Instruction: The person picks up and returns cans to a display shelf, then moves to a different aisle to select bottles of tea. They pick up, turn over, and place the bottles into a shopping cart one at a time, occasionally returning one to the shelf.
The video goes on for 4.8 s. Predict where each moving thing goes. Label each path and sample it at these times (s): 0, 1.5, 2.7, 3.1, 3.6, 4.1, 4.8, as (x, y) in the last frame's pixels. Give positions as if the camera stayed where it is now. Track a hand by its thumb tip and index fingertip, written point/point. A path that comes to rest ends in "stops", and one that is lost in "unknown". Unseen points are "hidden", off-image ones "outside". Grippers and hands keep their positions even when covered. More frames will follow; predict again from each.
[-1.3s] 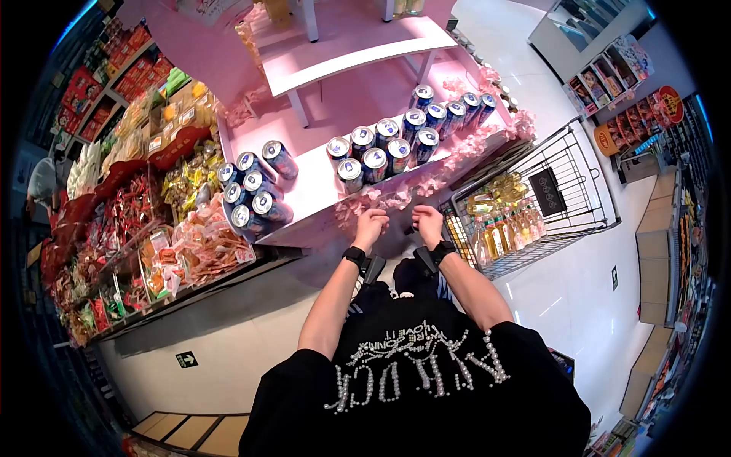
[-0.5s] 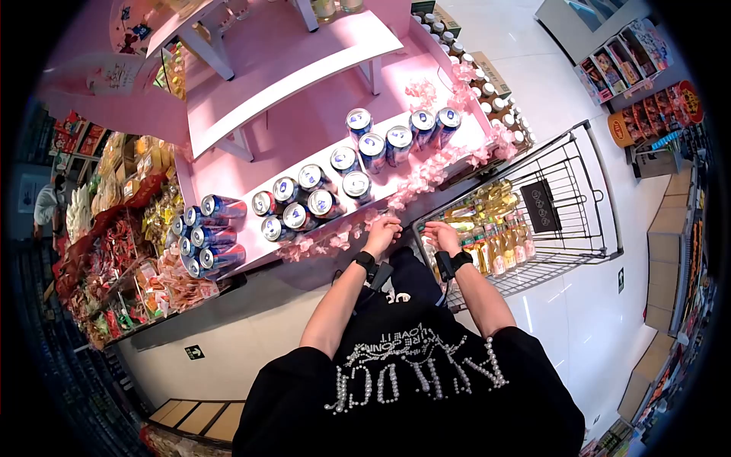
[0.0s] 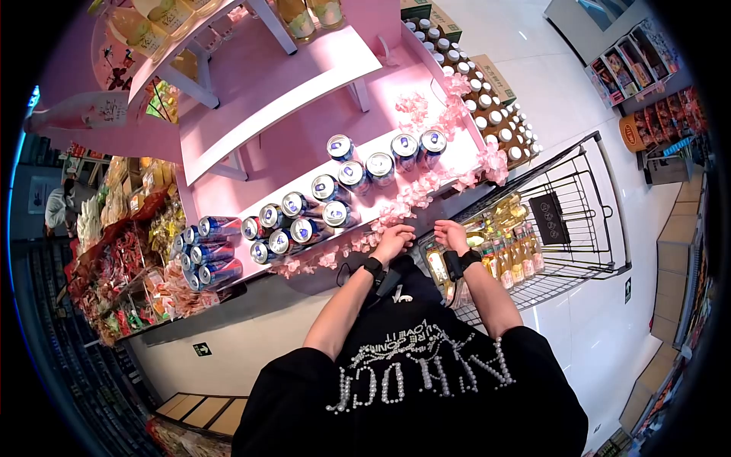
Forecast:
blue drink can: (342, 151) (342, 146) (300, 167) (307, 156) (360, 179) (423, 227) (428, 239)
left hand: (409, 231)/(413, 227) (343, 149)/(338, 125) (303, 172)/(285, 149) (310, 161)/(288, 139) (352, 176)/(330, 152) (392, 212)/(416, 204) (399, 218)/(426, 215)
right hand: (442, 226)/(436, 219) (356, 143)/(351, 134) (391, 169)/(383, 161) (431, 178)/(421, 168) (415, 174)/(407, 162) (447, 225)/(428, 229) (450, 244)/(433, 244)

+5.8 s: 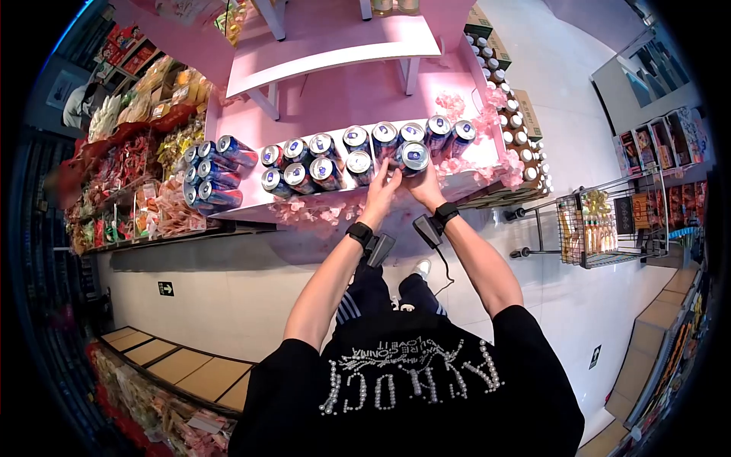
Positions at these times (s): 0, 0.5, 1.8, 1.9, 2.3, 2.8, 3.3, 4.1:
blue drink can: (411, 160) (393, 166) stops
blue drink can: (460, 137) (460, 137) (469, 135) (477, 133) (483, 179) (440, 209) (433, 202) (444, 183)
left hand: (399, 170)/(389, 159) (389, 180)/(379, 170) (453, 160)/(452, 140) (459, 158)/(455, 139) (450, 164)/(461, 166) (423, 206)/(439, 218) (417, 202)/(433, 213) (423, 172)/(438, 182)
right hand: (398, 171)/(408, 149) (384, 174)/(394, 154) (463, 139)/(482, 123) (471, 135)/(495, 124) (506, 162)/(505, 161) (470, 182)/(458, 180) (463, 173)/(449, 171) (451, 166)/(463, 153)

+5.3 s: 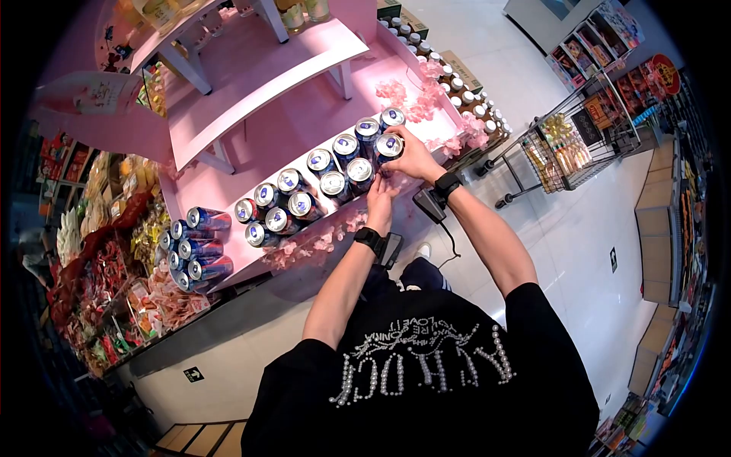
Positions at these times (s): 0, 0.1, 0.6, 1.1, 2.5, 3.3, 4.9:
blue drink can: (368, 133) (368, 133) (352, 121) (343, 116) (355, 117) (397, 62) (427, 176)
left hand: (395, 188)/(379, 171) (395, 187)/(381, 169) (393, 194)/(378, 178) (395, 189)/(401, 181) (350, 105)/(355, 114) (371, 70)/(375, 74) (408, 180)/(431, 183)
right hand: (387, 163)/(388, 132) (386, 168)/(387, 137) (357, 116)/(347, 97) (387, 116)/(379, 102) (360, 107)/(357, 115) (399, 55)/(398, 58) (448, 137)/(433, 142)

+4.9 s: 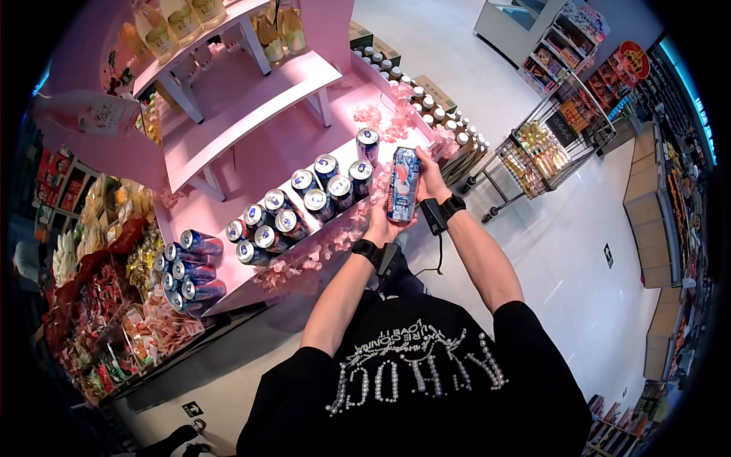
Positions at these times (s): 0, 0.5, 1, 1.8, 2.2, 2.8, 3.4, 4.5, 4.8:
blue drink can: (402, 185) (403, 178) (385, 117) (342, 150) (351, 156) (351, 156) (351, 156) hidden hidden
wire shopping cart: (548, 143) (548, 143) (548, 143) (548, 143) (548, 143) (548, 143) (548, 143) (558, 123) (564, 123)
left hand: (385, 191)/(407, 192) (386, 180)/(408, 184) (367, 114)/(375, 118) (334, 135)/(335, 139) (350, 118)/(351, 116) (453, 204)/(456, 205) (506, 186)/(506, 186) (520, 128)/(512, 133) (525, 143)/(513, 146)
right hand: (416, 145)/(403, 152) (420, 138)/(404, 144) (398, 95)/(397, 89) (349, 154)/(342, 131) (380, 120)/(378, 115) (497, 241)/(493, 239) (541, 220)/(538, 219) (568, 179)/(573, 179) (571, 174)/(575, 170)

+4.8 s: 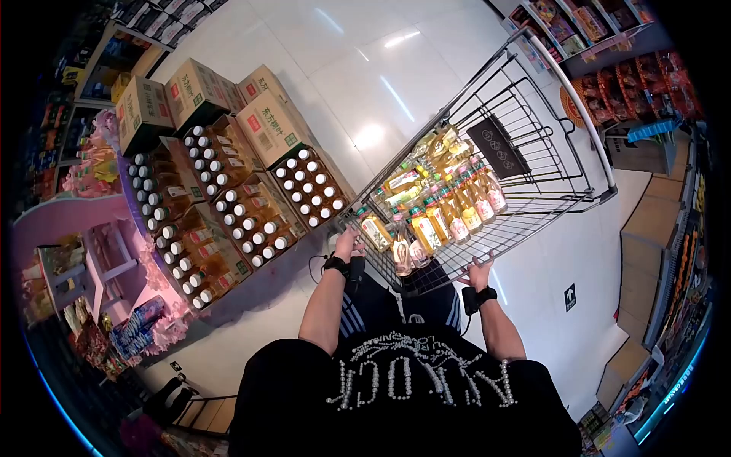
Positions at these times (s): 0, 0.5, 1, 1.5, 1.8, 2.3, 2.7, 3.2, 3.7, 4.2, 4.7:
wire shopping cart: (468, 177) (450, 128) (405, 67) (358, 43) (269, 32) stops
yellow tea bottle with green neck band: (375, 230) (375, 230) (375, 230) (375, 230) (375, 230) (327, 137) (311, 126) (288, 77) (278, 181) (238, 227) (201, 248)
left hand: (357, 230)/(347, 224) (382, 224)/(382, 222) (313, 235)/(319, 231) (289, 211)/(296, 205) (303, 140)/(311, 137) (285, 129)/(290, 125) (276, 126)/(280, 124) (275, 124)/(281, 121) (280, 188)/(303, 178) (260, 213)/(281, 200) (235, 225)/(249, 208)
right hand: (468, 266)/(489, 250) (484, 204)/(502, 187) (402, 197)/(400, 177) (384, 150)/(382, 141) (363, 123)/(363, 122) (323, 125)/(323, 116) (308, 110)/(305, 102) (290, 83)/(297, 75) (289, 152)/(296, 137) (246, 170)/(247, 176) (203, 183)/(207, 198)

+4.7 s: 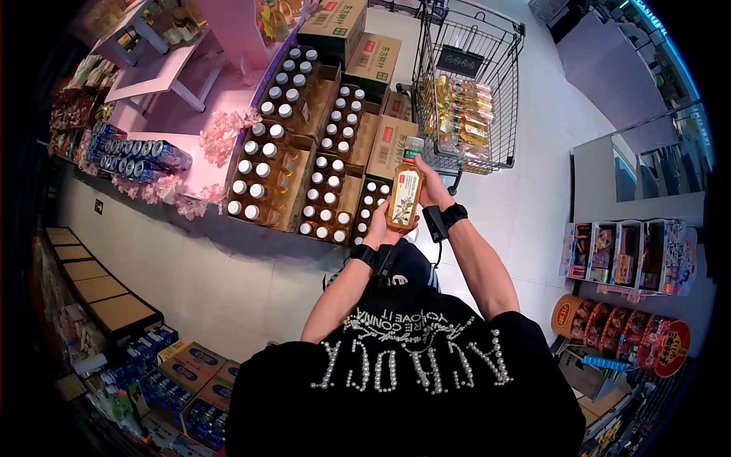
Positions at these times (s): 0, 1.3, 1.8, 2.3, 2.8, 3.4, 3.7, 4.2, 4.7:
yellow tea bottle with green neck band: (404, 190) (373, 170) (369, 203) (345, 197) (296, 184) (327, 200) (348, 200) (340, 209) (312, 196)
left hand: (388, 194)/(408, 195) (382, 167)/(388, 161) (355, 216)/(360, 207) (324, 234)/(332, 226) (282, 229)/(278, 226) (331, 228)/(333, 222) (355, 214)/(356, 210) (354, 215)/(353, 212) (326, 209)/(323, 207)
right hand: (419, 152)/(402, 161) (376, 118)/(370, 133) (355, 182)/(350, 183) (324, 199)/(322, 196) (274, 196)/(272, 187) (314, 194)/(313, 198) (335, 185)/(333, 191) (331, 195)/(329, 199) (317, 191)/(301, 189)

